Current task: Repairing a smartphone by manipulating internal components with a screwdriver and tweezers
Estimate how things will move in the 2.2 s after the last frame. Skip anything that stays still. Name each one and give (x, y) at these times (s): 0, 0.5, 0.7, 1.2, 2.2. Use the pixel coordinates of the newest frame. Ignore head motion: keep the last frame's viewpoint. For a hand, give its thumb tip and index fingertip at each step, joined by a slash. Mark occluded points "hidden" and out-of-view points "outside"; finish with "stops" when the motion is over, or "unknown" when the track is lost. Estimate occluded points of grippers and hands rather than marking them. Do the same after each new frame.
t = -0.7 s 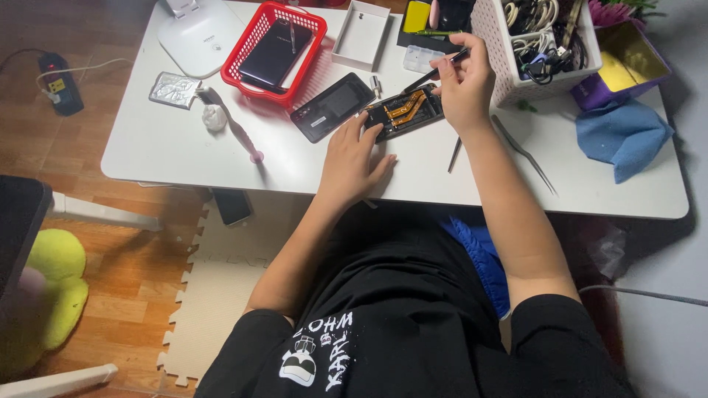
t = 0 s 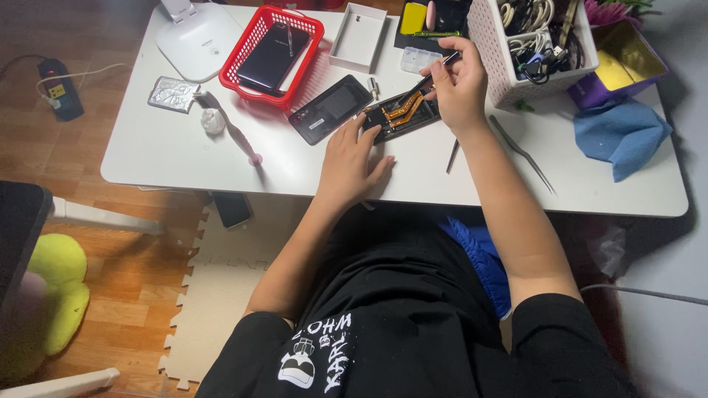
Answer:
thin black repair tool: (435, 73) (433, 75) (434, 75) (444, 71) (454, 67)
right hand: (434, 62)/(440, 45) (429, 66)/(432, 49) (430, 65)/(435, 48) (447, 59)/(449, 43) (469, 51)/(465, 33)

